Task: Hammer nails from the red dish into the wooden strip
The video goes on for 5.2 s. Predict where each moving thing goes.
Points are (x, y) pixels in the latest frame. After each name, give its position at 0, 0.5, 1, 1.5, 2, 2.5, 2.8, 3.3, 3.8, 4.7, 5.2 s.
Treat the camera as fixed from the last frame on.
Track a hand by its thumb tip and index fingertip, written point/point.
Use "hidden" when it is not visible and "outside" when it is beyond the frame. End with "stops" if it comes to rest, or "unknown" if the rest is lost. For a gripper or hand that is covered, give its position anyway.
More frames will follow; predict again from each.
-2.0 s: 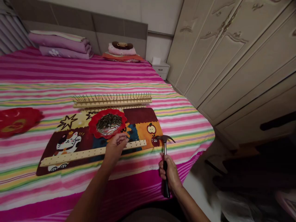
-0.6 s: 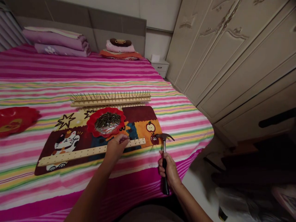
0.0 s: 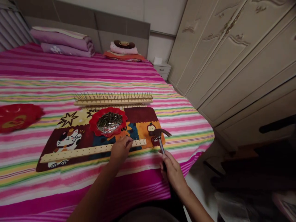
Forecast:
claw hammer with black grip: (163, 153) (147, 151) (167, 160) (167, 161) (167, 161) (167, 161) (167, 160) (167, 161) (166, 161) (164, 153) (165, 160)
small metal nail: hidden hidden hidden hidden (109, 125) (116, 136) (125, 143) (130, 143) (131, 144) (131, 144) hidden
left hand: (131, 142)/(132, 142) (130, 142)/(131, 144) (123, 138)/(125, 137) (106, 132)/(107, 132) (111, 125)/(109, 126) (115, 138)/(115, 134) (126, 144)/(125, 143) (131, 144)/(130, 144) (131, 145)/(131, 145) (130, 147)/(131, 147) (111, 129)/(112, 130)
right hand: (162, 154)/(158, 153) (148, 156)/(142, 151) (166, 153)/(163, 153) (167, 154)/(163, 154) (167, 154)/(162, 154) (167, 154)/(163, 154) (167, 154)/(163, 154) (167, 154)/(163, 154) (166, 155)/(162, 155) (163, 152)/(159, 151) (165, 153)/(161, 154)

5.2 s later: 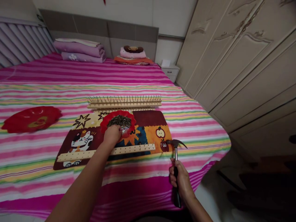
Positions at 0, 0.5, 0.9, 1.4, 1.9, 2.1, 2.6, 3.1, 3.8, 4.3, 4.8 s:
claw hammer with black grip: (176, 166) (176, 166) (176, 167) (176, 166) (152, 158) (153, 157) (174, 166) stops
small metal nail: hidden (124, 131) (133, 144) (134, 146) (135, 146) (134, 146) hidden hidden hidden hidden hidden
small metal nail: hidden hidden hidden hidden hidden hidden hidden hidden (119, 133) (131, 146) (133, 146)
left hand: (121, 131)/(121, 132) (125, 134)/(124, 132) (135, 145)/(133, 144) (134, 146)/(135, 147) (134, 147)/(133, 150) (134, 147)/(134, 149) (118, 134)/(120, 135) (118, 133)/(119, 134) (120, 135)/(119, 133) (133, 146)/(130, 145) (134, 146)/(132, 145)
right hand: (176, 159)/(171, 160) (176, 159)/(171, 159) (176, 159)/(172, 160) (176, 160)/(172, 161) (153, 161)/(148, 162) (155, 162)/(150, 161) (174, 159)/(169, 159) stops

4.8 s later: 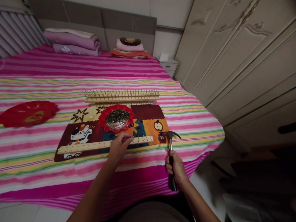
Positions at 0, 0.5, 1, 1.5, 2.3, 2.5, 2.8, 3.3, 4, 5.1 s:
claw hammer with black grip: (171, 156) (170, 153) (150, 152) (171, 156) (171, 156) (171, 156) (171, 156) (171, 156) (169, 153) (179, 158)
small metal nail: hidden hidden hidden hidden (121, 124) (124, 135) (126, 140) (127, 140) (129, 141) hidden
left hand: (132, 138)/(130, 137) (134, 140)/(134, 140) (132, 143)/(133, 143) (120, 133)/(122, 132) (120, 126)/(120, 125) (125, 136)/(122, 136) (127, 139)/(125, 139) (128, 140)/(126, 140) (128, 142)/(129, 142) (119, 144)/(121, 139)
right hand: (171, 150)/(167, 150) (169, 151)/(165, 150) (152, 156)/(148, 157) (170, 149)/(167, 150) (171, 149)/(166, 150) (171, 149)/(166, 150) (170, 150)/(166, 150) (170, 150)/(167, 151) (168, 152)/(163, 152) (178, 155)/(174, 157)

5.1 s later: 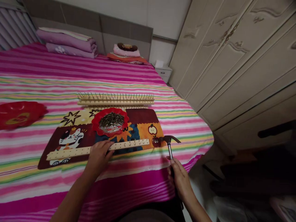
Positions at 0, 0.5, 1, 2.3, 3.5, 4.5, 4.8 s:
claw hammer with black grip: (172, 162) (172, 170) (170, 168) (171, 168) (170, 169) (171, 161) (169, 166)
wooden strip with holes: (99, 149) (112, 149) stops
small metal nail: hidden hidden hidden (118, 123) (136, 140) hidden hidden
left hand: (113, 149)/(114, 143) (122, 146)/(123, 140) (115, 127)/(115, 128) (119, 123)/(116, 122) (136, 139)/(136, 140) (130, 139)/(132, 137) (114, 129)/(115, 130)
right hand: (171, 159)/(167, 161) (171, 162)/(168, 162) (171, 161)/(166, 161) (171, 161)/(167, 161) (171, 162)/(166, 161) (170, 155)/(166, 154) (169, 160)/(166, 159)

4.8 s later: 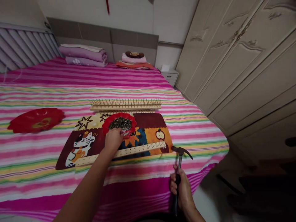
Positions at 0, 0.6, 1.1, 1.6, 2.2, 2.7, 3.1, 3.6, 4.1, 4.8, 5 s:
claw hammer with black grip: (179, 174) (179, 174) (179, 174) (179, 173) (179, 173) (179, 174) (168, 166) (158, 162) (179, 172) stops
small metal nail: hidden (122, 130) (127, 147) (135, 148) (139, 148) (139, 149) (140, 150) (140, 149) hidden hidden hidden
left hand: (122, 133)/(123, 134) (123, 131)/(121, 131) (129, 147)/(126, 147) (137, 148)/(135, 148) (139, 148)/(139, 148) (138, 149)/(139, 149) (139, 150)/(140, 151) (139, 151)/(140, 152) (123, 137)/(124, 136) (123, 132)/(123, 134) (128, 132)/(126, 131)
right hand: (178, 167)/(175, 166) (178, 166)/(175, 165) (179, 166)/(175, 166) (180, 166)/(175, 166) (180, 166)/(175, 166) (180, 166)/(175, 166) (169, 170)/(162, 166) (160, 168)/(155, 163) (178, 164)/(175, 164) stops

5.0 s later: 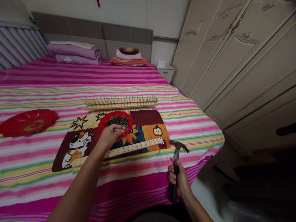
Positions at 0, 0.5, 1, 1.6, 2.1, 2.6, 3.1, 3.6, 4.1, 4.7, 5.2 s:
claw hammer with black grip: (177, 166) (176, 165) (176, 166) (160, 157) (157, 153) (174, 168) (174, 167) (175, 167) (174, 168) (165, 158) (148, 156)
small metal nail: (123, 128) (136, 141) (136, 143) (137, 144) (136, 144) hidden hidden hidden hidden hidden hidden
small metal nail: hidden hidden hidden hidden hidden hidden hidden (124, 135) (131, 144) (131, 146) (131, 147)
left hand: (124, 130)/(123, 130) (137, 142)/(135, 142) (136, 143)/(135, 143) (135, 145)/(137, 144) (135, 145)/(136, 145) (119, 132)/(120, 134) (120, 131)/(121, 132) (125, 135)/(123, 134) (132, 143)/(131, 143) (132, 145)/(133, 146) (131, 146)/(132, 148)
right hand: (177, 159)/(172, 159) (176, 159)/(172, 159) (176, 159)/(172, 159) (162, 161)/(157, 157) (158, 157)/(153, 152) (174, 160)/(170, 160) (174, 160)/(169, 160) (174, 160)/(169, 159) (174, 160)/(169, 160) (166, 160)/(160, 157) (149, 159)/(143, 152)

